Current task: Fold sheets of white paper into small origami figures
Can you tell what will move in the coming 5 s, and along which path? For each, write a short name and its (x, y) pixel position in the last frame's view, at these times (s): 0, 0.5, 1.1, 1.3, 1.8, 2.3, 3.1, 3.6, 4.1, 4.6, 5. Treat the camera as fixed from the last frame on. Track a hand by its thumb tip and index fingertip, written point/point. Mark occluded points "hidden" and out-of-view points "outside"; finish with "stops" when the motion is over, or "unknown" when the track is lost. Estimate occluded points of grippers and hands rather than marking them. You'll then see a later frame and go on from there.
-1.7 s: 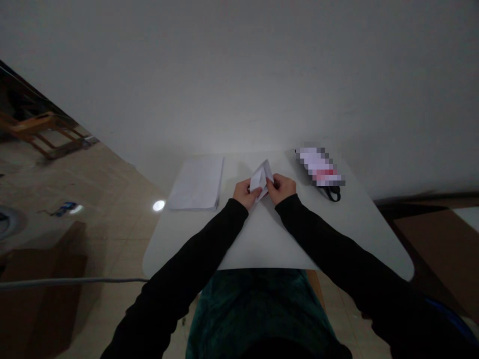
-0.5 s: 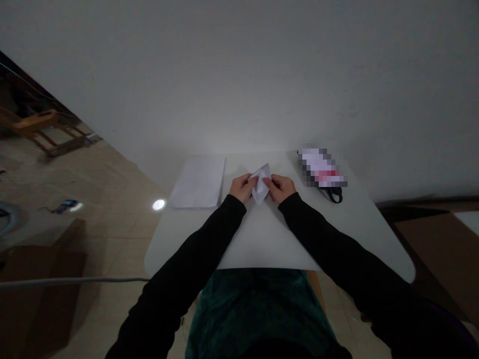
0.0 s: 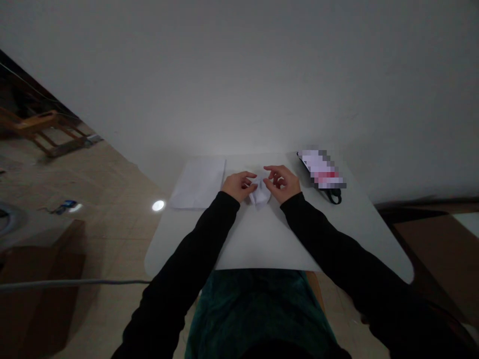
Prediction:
folded white origami boat: (260, 191) (266, 169) (260, 157) (267, 153) (283, 155) stops
white paper sheet: (199, 182) (199, 182) (199, 182) (199, 182) (199, 182) (199, 182) (199, 182) (200, 184) (204, 179) (220, 161) (248, 174)
left hand: (257, 187)/(257, 178) (226, 168)/(218, 160) (224, 175)/(214, 166) (225, 176)/(215, 169) (226, 176)/(213, 166) (225, 181)/(214, 166) (224, 179)/(212, 164) (210, 180)/(190, 165) (200, 175)/(188, 157) (209, 158)/(196, 147) (238, 172)/(233, 182)
right hand: (266, 180)/(265, 170) (278, 166)/(281, 157) (276, 163)/(274, 158) (280, 164)/(278, 166) (281, 169)/(279, 160) (260, 182)/(254, 180) (259, 183)/(254, 181) (259, 183)/(254, 182) (259, 182)/(254, 181) (256, 174)/(254, 176) (264, 174)/(264, 173)

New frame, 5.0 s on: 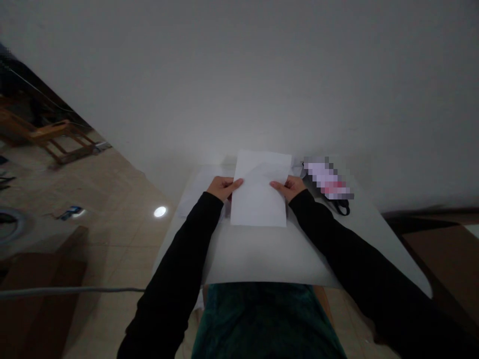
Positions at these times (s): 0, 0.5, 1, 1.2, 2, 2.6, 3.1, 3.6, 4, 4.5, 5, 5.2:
white paper sheet: (260, 188) (259, 190) (256, 181) (259, 184) (256, 197) (267, 200) (269, 200) (270, 201) (262, 205) (270, 183) stops
left hand: (245, 182)/(240, 192) (245, 185)/(241, 191) (241, 181)/(239, 187) (246, 187)/(245, 183) (255, 190)/(253, 189) (260, 183)/(253, 180) (260, 182)/(254, 178) (260, 183)/(256, 176) (261, 186)/(259, 180) (259, 183)/(252, 169) (257, 181)/(249, 165) (252, 178)/(247, 166)
right hand: (271, 184)/(270, 183) (269, 190)/(269, 189) (276, 186)/(274, 169) (271, 192)/(270, 188) (272, 186)/(270, 185) (269, 188)/(277, 189) (270, 185)/(277, 187) (271, 184)/(277, 185) (270, 190)/(271, 178) (292, 164)/(296, 165) (296, 162)/(301, 162) (296, 162)/(301, 161)

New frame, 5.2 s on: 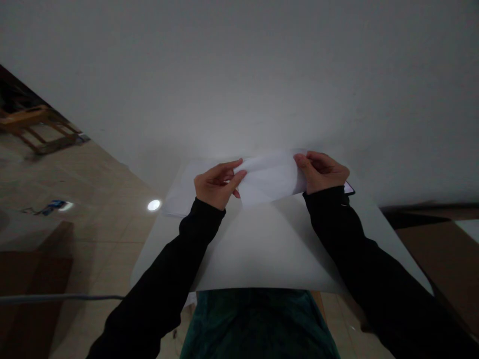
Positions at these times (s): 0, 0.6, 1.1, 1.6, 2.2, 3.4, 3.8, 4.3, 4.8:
white paper sheet: (268, 178) (267, 180) (267, 188) (261, 204) (250, 181) (258, 188) (255, 184) (253, 170) (262, 178)
left hand: (247, 173)/(241, 160) (245, 172)/(242, 165) (249, 176)/(243, 172) (260, 185)/(251, 191) (234, 167)/(231, 177) (255, 180)/(246, 181) (249, 177)/(240, 180) (249, 174)/(243, 172) (255, 182)/(252, 177)
right hand: (297, 155)/(302, 155) (294, 158)/(298, 156) (288, 163)/(289, 162) (271, 175)/(276, 169) (250, 196)/(245, 197) (279, 172)/(282, 171) (274, 174)/(274, 175) (266, 182)/(266, 189) (284, 197)/(271, 183)

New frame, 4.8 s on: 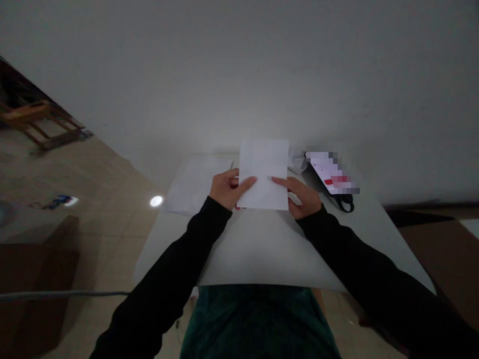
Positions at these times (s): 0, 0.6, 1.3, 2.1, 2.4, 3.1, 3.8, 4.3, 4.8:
white paper sheet: (263, 175) (265, 202) (260, 210) (259, 220) (262, 217) (264, 215) (279, 224) (279, 216) (285, 216)
left hand: (257, 179)/(253, 174) (250, 197)/(255, 185) (266, 250)/(266, 219) (260, 219)/(253, 207) (260, 227)/(257, 217) (267, 209)/(265, 211) (273, 210)/(267, 221) (271, 209)/(262, 193) (275, 212)/(271, 204)
right hand: (285, 194)/(273, 180) (279, 212)/(271, 206) (280, 212)/(273, 214) (274, 213)/(277, 218) (277, 208)/(276, 214) (278, 206)/(277, 209) (282, 200)/(286, 214) (280, 206)/(284, 214) (280, 204)/(281, 206)

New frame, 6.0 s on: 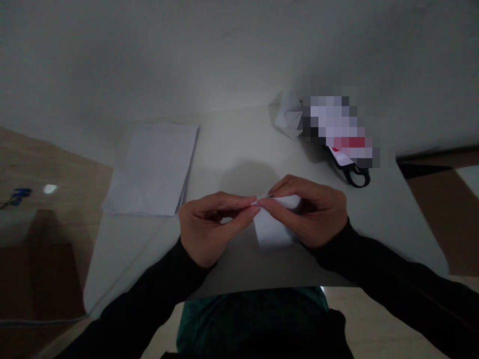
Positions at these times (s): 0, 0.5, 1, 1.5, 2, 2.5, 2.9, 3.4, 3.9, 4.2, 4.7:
white paper sheet: (275, 222) (264, 206) (269, 208) (266, 225) (267, 219) (250, 203) (247, 199) (241, 197) (253, 211) (258, 216) (254, 215)
left hand: (257, 211)/(254, 203) (242, 197)/(237, 188) (245, 198)/(240, 192) (264, 205)/(259, 203) (278, 209)/(278, 214) (256, 192)/(245, 216) (250, 187)/(240, 215) (247, 186)/(237, 213) (262, 197)/(255, 218) (264, 197)/(263, 216) (262, 199)/(259, 214)
right hand: (263, 207)/(268, 208) (265, 197)/(268, 183) (275, 183)/(270, 184) (273, 195)/(267, 192) (284, 189)/(281, 185) (254, 208)/(258, 218) (263, 203)/(255, 204) (256, 215)/(269, 239) (266, 207)/(288, 235) (270, 199)/(289, 228) (267, 201)/(287, 220)

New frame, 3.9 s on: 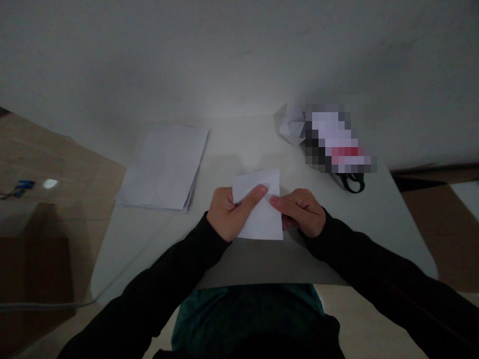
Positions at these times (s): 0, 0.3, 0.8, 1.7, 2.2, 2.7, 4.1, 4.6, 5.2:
white paper sheet: (257, 205) (262, 210) (258, 209) (265, 220) (249, 217) (260, 226) (259, 230) (264, 231) (261, 235)
left hand: (266, 192)/(258, 212) (268, 193)/(266, 211) (266, 194)/(263, 210) (275, 205)/(276, 186) (229, 195)/(225, 180) (224, 229)/(237, 215) (231, 233)/(247, 211) (237, 237)/(246, 211) (235, 227)/(244, 219)
right hand: (270, 201)/(288, 229) (274, 195)/(289, 223) (271, 196)/(288, 216) (283, 187)/(294, 209) (261, 208)/(270, 210) (268, 201)/(267, 202) (266, 202)/(263, 204) (266, 200)/(263, 202) (277, 193)/(270, 187)

